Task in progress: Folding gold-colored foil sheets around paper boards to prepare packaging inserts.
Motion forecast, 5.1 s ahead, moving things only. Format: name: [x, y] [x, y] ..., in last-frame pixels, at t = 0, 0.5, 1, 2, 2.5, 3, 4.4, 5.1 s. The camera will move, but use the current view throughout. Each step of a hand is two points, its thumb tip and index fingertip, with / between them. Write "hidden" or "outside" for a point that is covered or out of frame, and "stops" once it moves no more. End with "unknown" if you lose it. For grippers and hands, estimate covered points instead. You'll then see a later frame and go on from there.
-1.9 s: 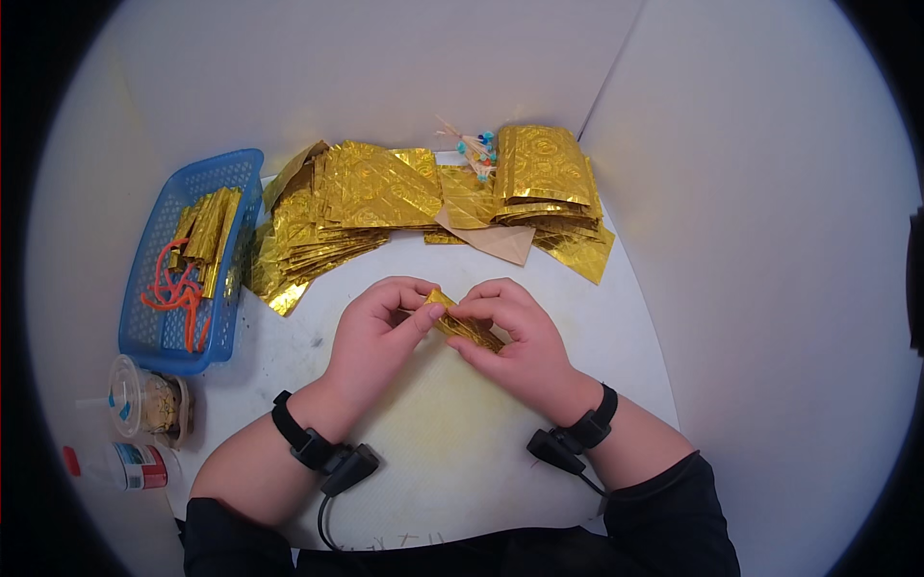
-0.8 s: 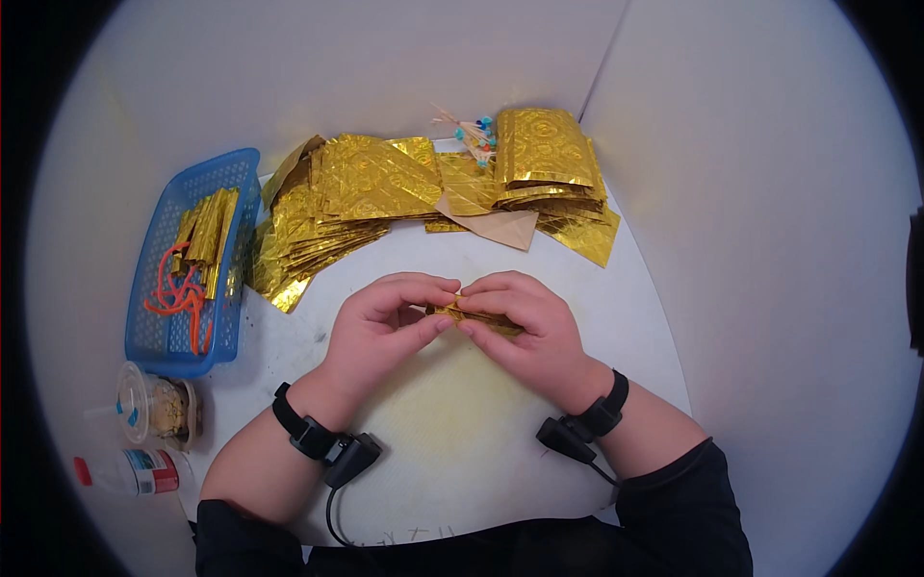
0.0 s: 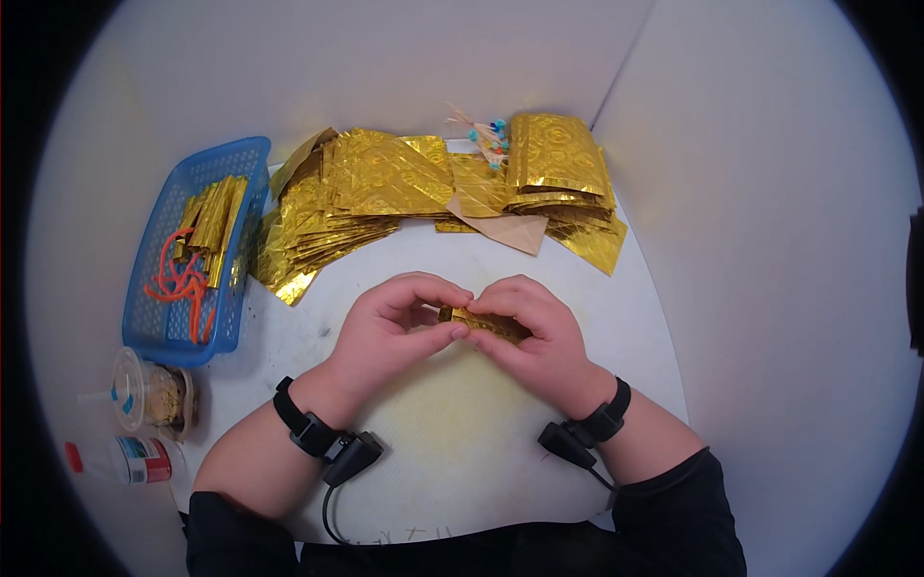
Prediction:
folded gold foil tube: [484, 322] [483, 322] [479, 319] [470, 310] [466, 305] [463, 299] [445, 300] [453, 301]
left hand: [457, 333]/[462, 299] [457, 333]/[461, 309] [457, 331]/[459, 305] [452, 324]/[458, 303] [436, 315]/[442, 294] [435, 312]/[441, 293] [441, 321]/[436, 286] [446, 323]/[445, 294]
right hand: [467, 339]/[468, 306] [471, 335]/[467, 311] [471, 330]/[464, 309] [471, 334]/[468, 314] [477, 319]/[480, 290] [485, 312]/[485, 290] [476, 316]/[489, 302] [485, 308]/[481, 269]

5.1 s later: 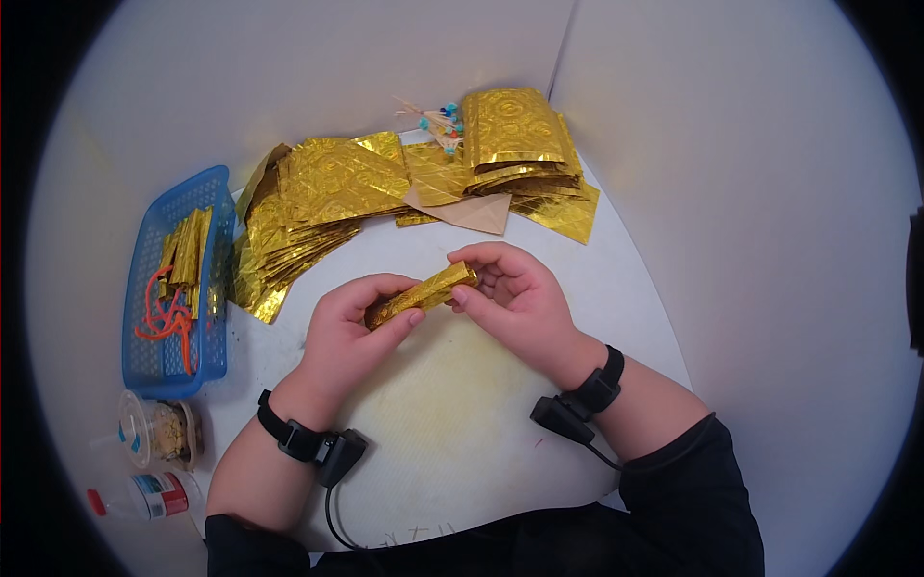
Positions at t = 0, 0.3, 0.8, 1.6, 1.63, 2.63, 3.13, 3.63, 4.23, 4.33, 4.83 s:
folded gold foil tube: [422, 294] [423, 291] [422, 288] [427, 288] [429, 289] [429, 290] [404, 312] [188, 251] [192, 254] [190, 255] hidden
left hand: [419, 318]/[414, 289] [416, 318]/[411, 284] [412, 311]/[403, 277] [419, 315]/[405, 273] [420, 315]/[407, 273] [437, 314]/[428, 280] [360, 334]/[355, 315] [196, 272]/[182, 263] [206, 271]/[188, 265] [202, 272]/[185, 267] [329, 260]/[326, 246]
right hand: [453, 297]/[444, 258] [452, 297]/[444, 251] [445, 302]/[439, 258] [457, 296]/[441, 268] [456, 298]/[440, 265] [454, 320]/[441, 288] [450, 311]/[440, 280] [444, 308]/[433, 288] stops

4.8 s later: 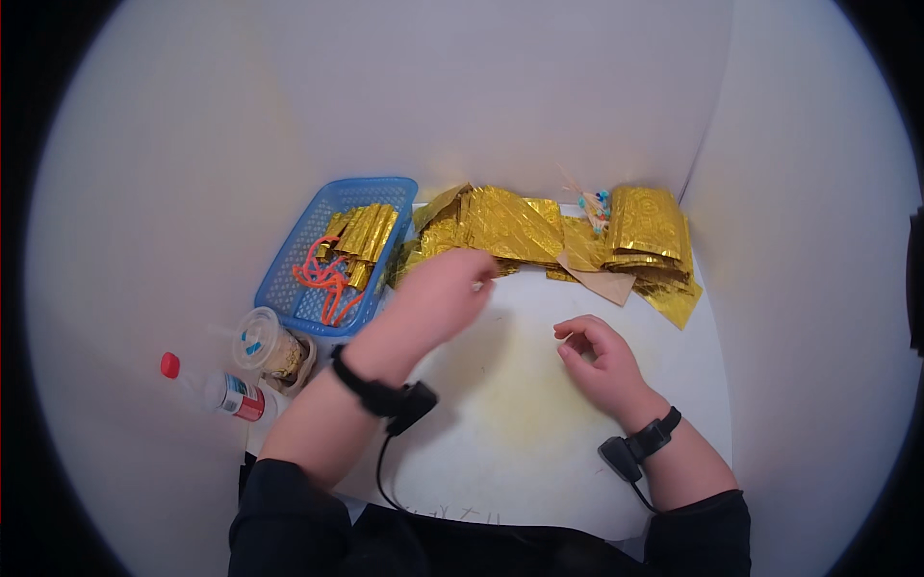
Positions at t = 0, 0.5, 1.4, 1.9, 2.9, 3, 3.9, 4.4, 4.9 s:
gold foil sheet with brown paper back: [515, 226] [516, 228] [519, 335] [533, 354] [521, 336] [521, 337] [522, 336] [532, 331] [522, 337]
left hand: [485, 284]/[485, 273] [497, 269]/[502, 259] [475, 316]/[471, 319] [482, 401]/[504, 370] [490, 383]/[491, 373] [489, 384]/[491, 373] [486, 372]/[502, 358] [483, 370]/[498, 358] [494, 372]/[492, 332]
right hand: [561, 352]/[555, 333] [561, 352]/[556, 333] [592, 328]/[580, 305] [572, 337]/[578, 309] [551, 390]/[547, 378] [552, 391]/[547, 380] [560, 374]/[555, 355] [557, 401]/[547, 382] [535, 431]/[512, 398]

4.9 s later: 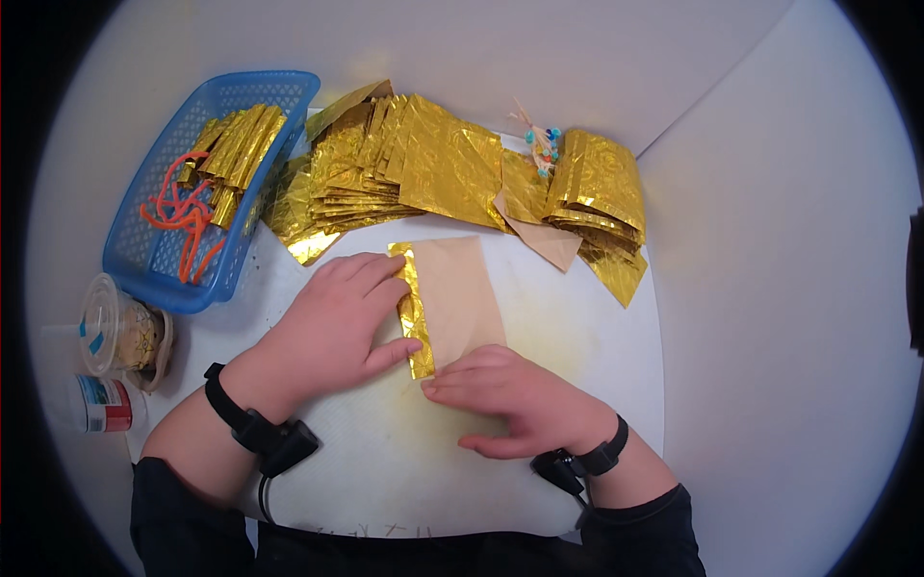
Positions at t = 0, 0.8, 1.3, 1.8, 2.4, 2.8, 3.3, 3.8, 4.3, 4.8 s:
gold foil sheet with brown paper back: [448, 306] [442, 329] [446, 322] [441, 314] [438, 304] [439, 309] [447, 307] [440, 297] [439, 292] [435, 291]
left hand: [404, 343]/[402, 290] [398, 378]/[415, 329] [390, 368]/[387, 356] [406, 373]/[425, 354] [400, 349]/[403, 334] [395, 367]/[393, 353] [396, 371]/[403, 357] [403, 358]/[399, 347] [411, 370]/[434, 348] [425, 423]/[458, 358]
right hand: [463, 425]/[435, 388] [475, 358]/[475, 307] [476, 373]/[471, 360] [476, 356]/[477, 349] [484, 347]/[490, 345] [489, 360]/[492, 355] [475, 373]/[477, 366] [480, 352]/[485, 351] [475, 335]/[480, 332] [478, 343]/[480, 332]

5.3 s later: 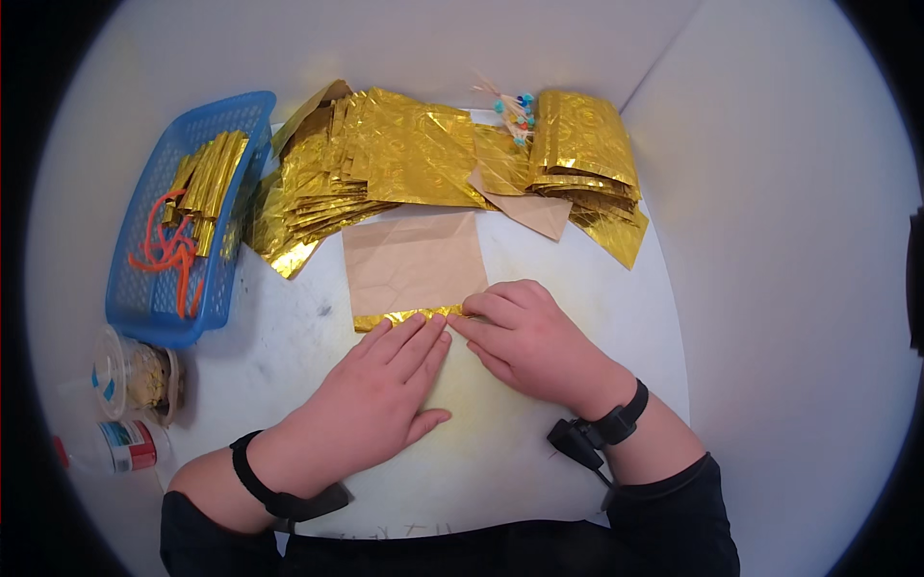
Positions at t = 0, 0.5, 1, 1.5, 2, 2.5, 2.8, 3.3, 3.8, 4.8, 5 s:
gold foil sheet with brown paper back: [416, 271] [420, 276] [418, 278] [418, 278] [409, 276] [408, 276] [450, 279] [461, 284] stops
left hand: [439, 416]/[444, 338] [442, 422]/[447, 344] [441, 419]/[449, 341] [431, 413]/[446, 344] [386, 408]/[380, 341] [396, 400]/[394, 334] [410, 397]/[421, 333] [396, 370]/[396, 302] [410, 368]/[424, 319] [407, 378]/[412, 314] [406, 373]/[408, 309]
right hand: [478, 343]/[455, 326] [480, 352]/[452, 325] [477, 353]/[457, 332] [478, 352]/[459, 337] [480, 351]/[464, 341] [471, 363]/[452, 336] [462, 391]/[443, 368] [468, 394]/[444, 364] [469, 388]/[444, 360] [466, 396]/[455, 367] [486, 399]/[478, 380]

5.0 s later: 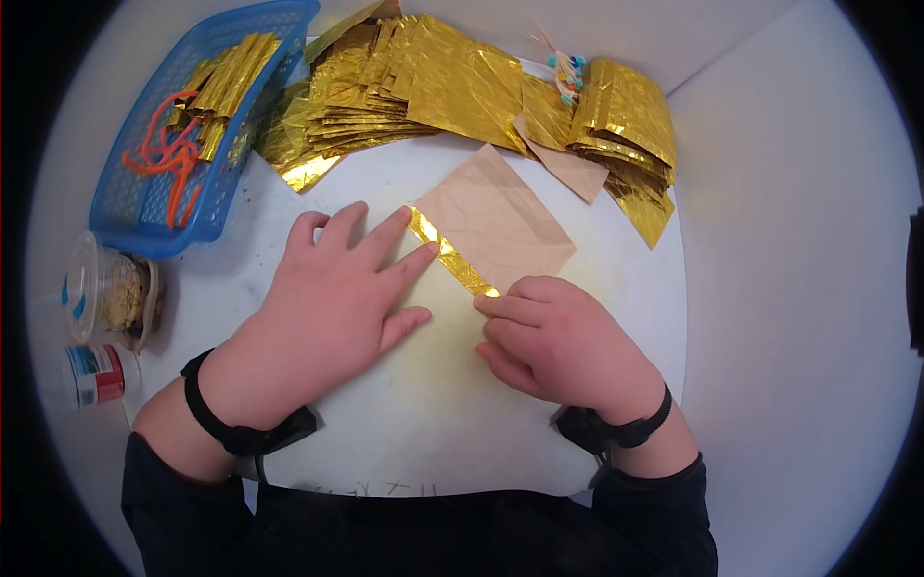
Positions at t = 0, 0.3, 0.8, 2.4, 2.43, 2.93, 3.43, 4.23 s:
gold foil sheet with brown paper back: [489, 226] [479, 218] [480, 222] [467, 248] [471, 248] [469, 260] [458, 264] [456, 283]
left hand: [412, 315]/[426, 246] [408, 287]/[433, 235] [412, 317]/[434, 275] [411, 281]/[425, 219] [411, 283]/[426, 217] [415, 310]/[439, 231] [418, 315]/[444, 228] [405, 339]/[442, 224]
right hand: [492, 355]/[488, 333] [467, 361]/[463, 325] [472, 356]/[482, 341] [510, 289]/[508, 238] [529, 259]/[537, 209] [518, 269]/[507, 213] [484, 302]/[482, 227] [464, 337]/[479, 231]

